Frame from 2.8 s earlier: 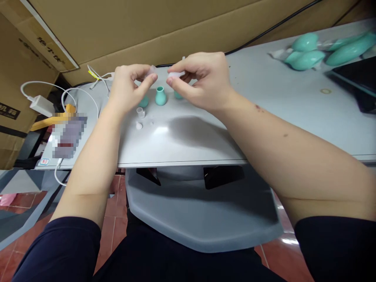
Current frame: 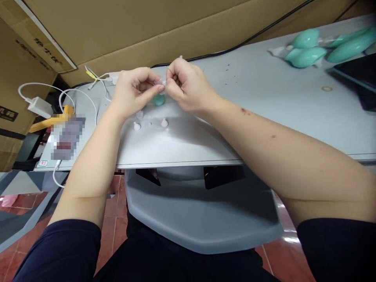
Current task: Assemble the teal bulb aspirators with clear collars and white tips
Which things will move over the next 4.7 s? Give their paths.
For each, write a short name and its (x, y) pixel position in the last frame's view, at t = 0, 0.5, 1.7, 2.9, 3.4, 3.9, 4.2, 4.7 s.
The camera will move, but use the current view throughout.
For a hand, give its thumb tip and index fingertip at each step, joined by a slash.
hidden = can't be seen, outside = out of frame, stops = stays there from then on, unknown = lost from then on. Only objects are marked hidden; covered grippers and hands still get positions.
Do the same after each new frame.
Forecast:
white cone tip: (164, 123) (164, 123) (164, 123) (164, 123) (165, 123) (164, 123) (166, 118) (162, 79)
clear plastic collar: (164, 83) (162, 81) (163, 82) (160, 108) hidden hidden hidden (160, 111)
left hand: (167, 88)/(158, 87) (166, 85)/(155, 86) (167, 79)/(156, 86) (158, 112)/(159, 105) (163, 123)/(162, 119) (162, 125)/(167, 120) (168, 114)/(164, 115) (167, 80)/(159, 76)
right hand: (164, 84)/(170, 82) (160, 80)/(166, 80) (165, 79)/(170, 79) (175, 104)/(171, 106) (174, 94)/(167, 97) (171, 95)/(168, 97) (164, 94)/(167, 94) (156, 87)/(161, 80)

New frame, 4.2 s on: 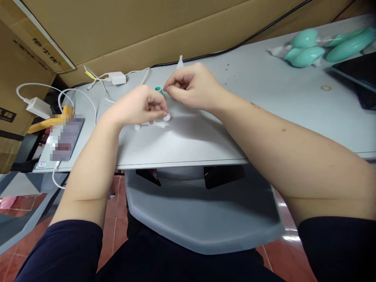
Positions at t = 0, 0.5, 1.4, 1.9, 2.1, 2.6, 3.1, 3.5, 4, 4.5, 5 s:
white cone tip: (167, 118) (162, 79) (163, 81) (165, 78) (164, 77) (163, 75) (162, 78) (158, 89) (160, 122) stops
left hand: (169, 114)/(164, 114) (167, 79)/(159, 75) (162, 83)/(160, 82) (165, 80)/(159, 78) (163, 82)/(157, 79) (166, 78)/(158, 75) (162, 78)/(158, 78) (163, 88)/(154, 87) (153, 120)/(158, 123) (162, 112)/(163, 113) (163, 100)/(162, 102)
right hand: (164, 93)/(168, 94) (157, 86)/(161, 79) (155, 85)/(163, 77) (157, 77)/(165, 70) (161, 74)/(165, 72) (161, 73)/(162, 69) (158, 76)/(161, 76) (165, 101)/(167, 95) (173, 122)/(169, 126) (172, 80)/(186, 83) (176, 82)/(183, 77)

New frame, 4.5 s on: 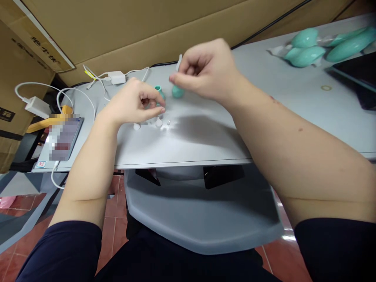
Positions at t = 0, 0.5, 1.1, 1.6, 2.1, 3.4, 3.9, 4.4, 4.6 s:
teal rubber bulb: (177, 92) (178, 90) (155, 78) (156, 81) (155, 84) (181, 96) stops
clear plastic collar: (179, 76) (178, 76) (170, 68) (171, 72) (191, 52) (177, 67) (165, 78) stops
white cone tip: (179, 62) (180, 66) (186, 55) (187, 59) (203, 45) (189, 54) (178, 68) (175, 72) (175, 71)
left hand: (161, 112)/(163, 113) (162, 100)/(161, 102) (166, 86)/(165, 72) (166, 84)/(166, 81) (168, 87)/(166, 82) (181, 76)/(182, 76) (182, 84)/(169, 77) (176, 83)/(165, 82) (171, 82)/(166, 78)
right hand: (171, 80)/(185, 82) (175, 82)/(182, 77) (170, 66)/(171, 65) (162, 63)/(169, 73) (190, 28)/(191, 46) (171, 64)/(184, 57) (165, 77)/(175, 68) unknown

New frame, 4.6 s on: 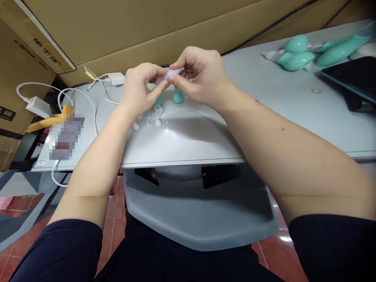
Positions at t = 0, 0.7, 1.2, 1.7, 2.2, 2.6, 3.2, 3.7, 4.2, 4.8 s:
clear plastic collar: (162, 79) (152, 68) (160, 81) (166, 77) (166, 76) (168, 74) (168, 80) (171, 76) (169, 76) (169, 71)
white cone tip: (175, 73) (175, 112) (181, 119) stops
left hand: (171, 83)/(165, 79) (160, 74)/(154, 60) (163, 80)/(153, 78) (169, 78)/(156, 80) (171, 78)/(157, 80) (170, 77)/(156, 78) (171, 84)/(162, 83) (175, 77)/(161, 81) (168, 77)/(162, 80) (174, 72)/(162, 77)
right hand: (167, 78)/(174, 75) (176, 115)/(175, 115) (169, 100)/(176, 98) (161, 80)/(169, 81) (155, 80)/(171, 80) (157, 77)/(172, 73) (161, 84)/(175, 81) (167, 81)/(178, 75) (161, 80)/(163, 74) (163, 74)/(162, 72)

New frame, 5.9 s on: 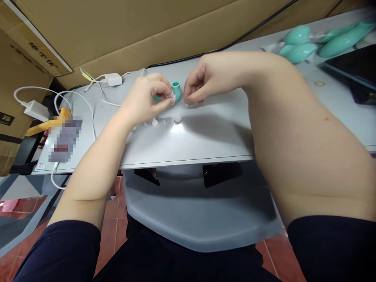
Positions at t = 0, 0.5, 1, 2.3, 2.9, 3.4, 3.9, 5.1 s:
clear plastic collar: (172, 99) (178, 107) (175, 107) stops
white cone tip: (177, 118) (177, 118) (177, 118) (169, 73) (167, 71) (168, 71) (165, 61) (170, 65)
left hand: (170, 97)/(171, 100) (171, 108)/(175, 109) (176, 108)/(185, 103) (167, 76)/(167, 70) (164, 71)/(164, 68) (166, 68)/(162, 69) (160, 59)/(158, 60) (167, 65)/(164, 65)
right hand: (189, 103)/(190, 104) (188, 107)/(191, 106) (193, 95)/(196, 96) (166, 75)/(174, 68) (161, 69)/(172, 65) (165, 65)/(175, 66) (167, 56)/(173, 58) (168, 68)/(172, 61)

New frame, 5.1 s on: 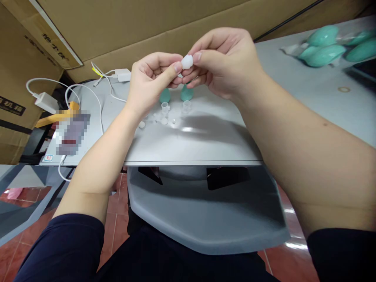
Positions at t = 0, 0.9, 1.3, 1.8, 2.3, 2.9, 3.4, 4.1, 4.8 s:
white cone tip: (187, 62) (188, 109) (185, 117) (184, 119) (184, 119) (184, 119) (184, 119) (184, 119) hidden
left hand: (184, 61)/(180, 61) (184, 105)/(191, 108) (178, 116)/(185, 119) (170, 58)/(169, 63) (114, 38)/(119, 55) (118, 39)/(121, 65) (112, 36)/(121, 65) (148, 113)/(144, 108) (144, 126)/(143, 126)
right hand: (185, 64)/(189, 57) (210, 99)/(203, 104) (194, 116)/(197, 117) (201, 90)/(205, 93) (196, 62)/(200, 66) (192, 67)/(198, 72) (191, 71)/(196, 76) (163, 98)/(162, 102) (158, 119)/(159, 130)

